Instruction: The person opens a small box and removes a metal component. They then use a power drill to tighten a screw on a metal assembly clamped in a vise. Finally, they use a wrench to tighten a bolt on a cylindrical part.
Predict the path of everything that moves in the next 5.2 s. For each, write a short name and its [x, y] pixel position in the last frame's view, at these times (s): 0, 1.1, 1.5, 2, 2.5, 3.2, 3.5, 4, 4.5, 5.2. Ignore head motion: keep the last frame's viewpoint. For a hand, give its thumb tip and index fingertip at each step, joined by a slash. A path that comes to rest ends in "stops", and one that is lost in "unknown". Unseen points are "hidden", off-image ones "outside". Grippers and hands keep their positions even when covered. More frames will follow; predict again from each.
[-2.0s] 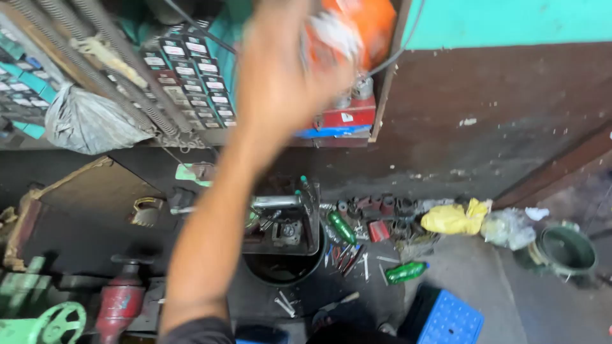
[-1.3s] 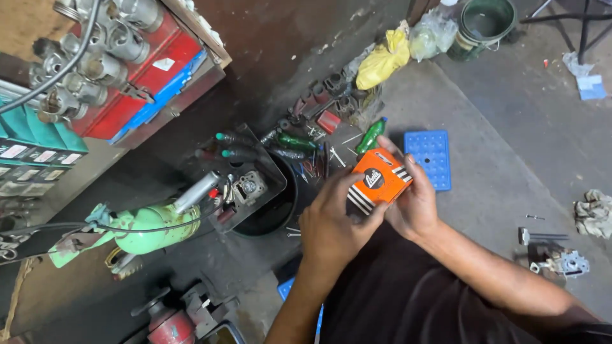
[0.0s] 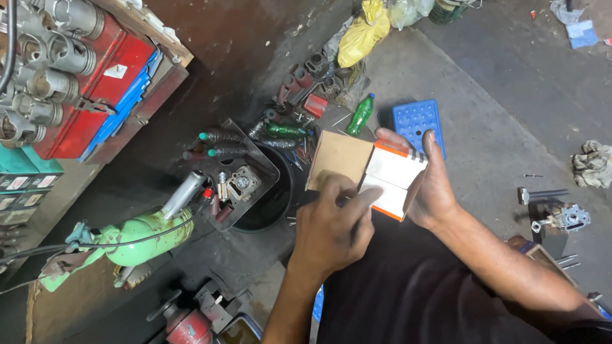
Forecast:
small orange cardboard box: [387, 180] [394, 180] [390, 181] [394, 177] [372, 184] [360, 178] [346, 180] outside hidden hidden
small red and white plastic packet: hidden [392, 171] [386, 189] [332, 232] [303, 189] [356, 216] [323, 218] outside [202, 255] [426, 237]
left hand: [364, 212]/[376, 191] [380, 207]/[368, 195] [383, 197]/[376, 161] [359, 224]/[333, 218] [360, 207]/[319, 170] [366, 209]/[353, 193] [357, 223]/[332, 192] outside unknown
right hand: [432, 131]/[379, 133] [451, 162]/[402, 136] [415, 187]/[383, 148] [449, 163]/[402, 137] [407, 173]/[374, 142] [399, 171]/[366, 149] [363, 173]/[347, 148] [369, 183]/[336, 154] [421, 174]/[410, 168] [441, 240]/[444, 217]

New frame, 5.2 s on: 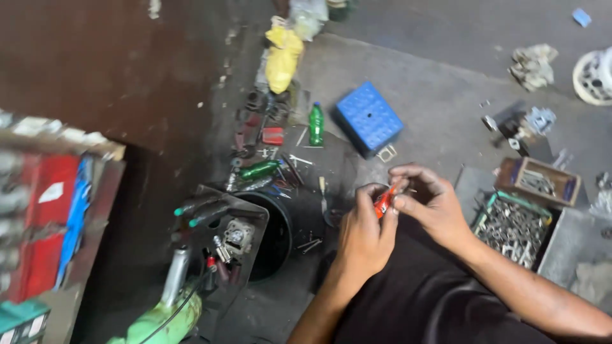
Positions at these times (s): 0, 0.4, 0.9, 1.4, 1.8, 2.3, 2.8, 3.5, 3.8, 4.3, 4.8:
small red and white plastic packet: [384, 201] [542, 153] outside outside outside outside outside outside outside outside outside
left hand: [393, 204]/[389, 186] [565, 158]/[549, 133] outside outside outside outside outside outside outside outside outside
right hand: [399, 197]/[393, 177] [536, 160]/[531, 154] outside outside outside outside outside outside outside outside outside

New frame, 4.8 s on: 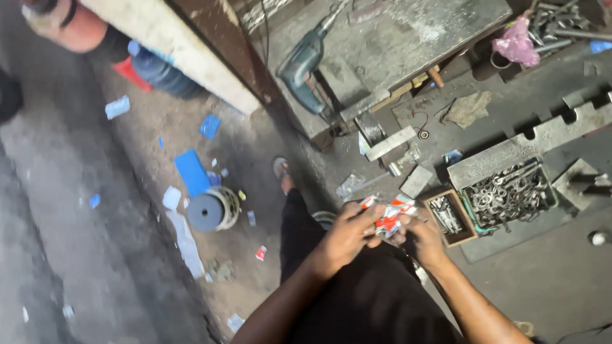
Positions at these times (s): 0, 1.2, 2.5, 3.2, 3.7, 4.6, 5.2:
small red and white plastic packet: [390, 215] [336, 69] [328, 27] [326, 44] [341, 57] [339, 131] [331, 143]
small metal valve guides: hidden hidden hidden hidden [324, 70] [353, 42] [350, 40]
left hand: [378, 206]/[376, 221] [333, 62]/[336, 71] [336, 49]/[342, 47] [329, 58]/[339, 60] [331, 60]/[345, 63] [347, 33]/[356, 32] outside
right hand: [395, 221]/[390, 230] [340, 82]/[338, 88] [312, 23]/[318, 12] [315, 39]/[320, 35] [333, 60]/[334, 56] [333, 137]/[331, 143] [325, 148]/[321, 155]

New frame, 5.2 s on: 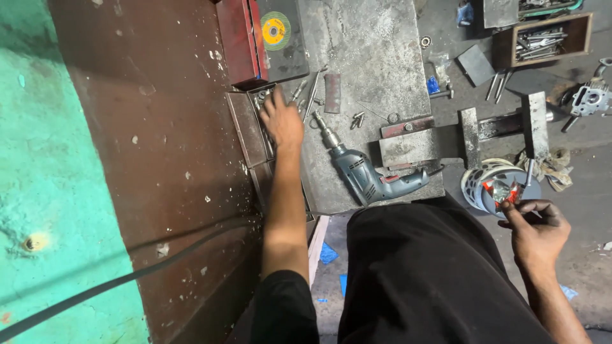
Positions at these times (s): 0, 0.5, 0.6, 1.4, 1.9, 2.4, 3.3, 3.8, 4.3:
small red and white plastic packet: [503, 193] [514, 203] [513, 203] [511, 203] [512, 204] [513, 206] [427, 173] [281, 180] hidden
reddish strip of sandpaper: [332, 94] [332, 94] [332, 94] [339, 84] [335, 53] stops
left hand: [293, 111]/[293, 109] [302, 111]/[285, 101] [301, 110]/[285, 99] [335, 100]/[326, 89] [301, 83]/[297, 77] [309, 95]/[302, 91] [430, 177]/[426, 161] [269, 176]/[265, 171] [330, 236]/[324, 235]
right hand: [511, 203]/[519, 212] [521, 215]/[529, 223] [520, 217]/[528, 224] [519, 217]/[526, 224] [519, 216]/[526, 224] [526, 221]/[533, 225] [442, 188]/[451, 187] [362, 195]/[360, 174] [330, 174]/[348, 149]

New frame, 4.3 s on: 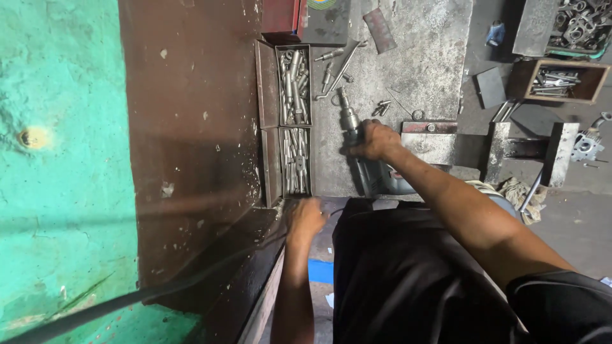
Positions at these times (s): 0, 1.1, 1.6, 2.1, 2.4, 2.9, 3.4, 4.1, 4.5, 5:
grey-blue power drill: [365, 161] [349, 166] [349, 166] [340, 161] [340, 157] [341, 156] [349, 155] [342, 157] [343, 156] [338, 164]
T-handled chuck key: [347, 78] hidden [411, 138] [362, 165] [357, 163] [357, 161] [355, 143] hidden hidden hidden
short steel drill bit: [344, 97] [323, 176] [333, 160] [336, 150] [339, 148] [341, 144] [347, 130] [343, 152] [345, 151] [336, 163]
left hand: [328, 218]/[321, 216] [347, 173]/[341, 157] [349, 169]/[338, 148] [347, 167]/[333, 143] [344, 169]/[334, 140] [341, 171]/[340, 136] [351, 154]/[335, 139] [360, 158]/[341, 145] [360, 161]/[344, 147] [349, 170]/[338, 147]
right hand: [345, 155]/[368, 136] [362, 88]/[361, 80] [402, 140]/[398, 141] [363, 161]/[359, 159] [357, 158]/[353, 161] [357, 154]/[351, 157] [352, 132]/[355, 160] [340, 132]/[347, 146] [342, 139]/[346, 139] [356, 166]/[353, 154]

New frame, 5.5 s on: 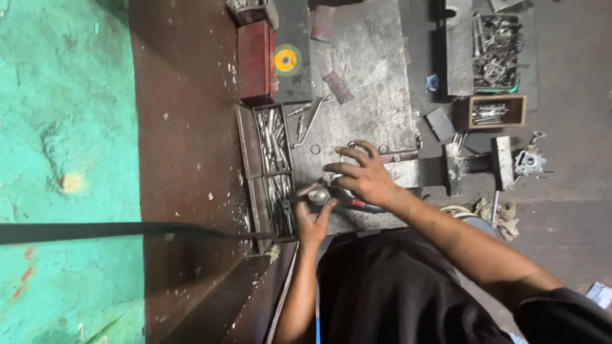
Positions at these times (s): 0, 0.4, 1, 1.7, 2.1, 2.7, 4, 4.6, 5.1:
grey-blue power drill: [327, 197] [319, 196] [323, 200] [324, 216] [351, 200] [341, 201] [350, 201] stops
short steel drill bit: [315, 196] [322, 187] [334, 173] hidden hidden hidden hidden hidden hidden
left hand: [333, 201]/[318, 185] [324, 207]/[317, 189] [329, 208]/[314, 192] [336, 212]/[314, 202] [356, 184]/[342, 187] [318, 158]/[311, 169] [342, 156]/[342, 156] [322, 155]/[318, 147] [330, 139]/[331, 125]
right hand: [342, 190]/[338, 188] [317, 205]/[315, 188] [320, 193]/[327, 180] [326, 194]/[328, 192] [367, 228]/[370, 196] [365, 222]/[365, 201] [366, 210]/[365, 193] [390, 216]/[386, 198] [426, 229]/[428, 216]

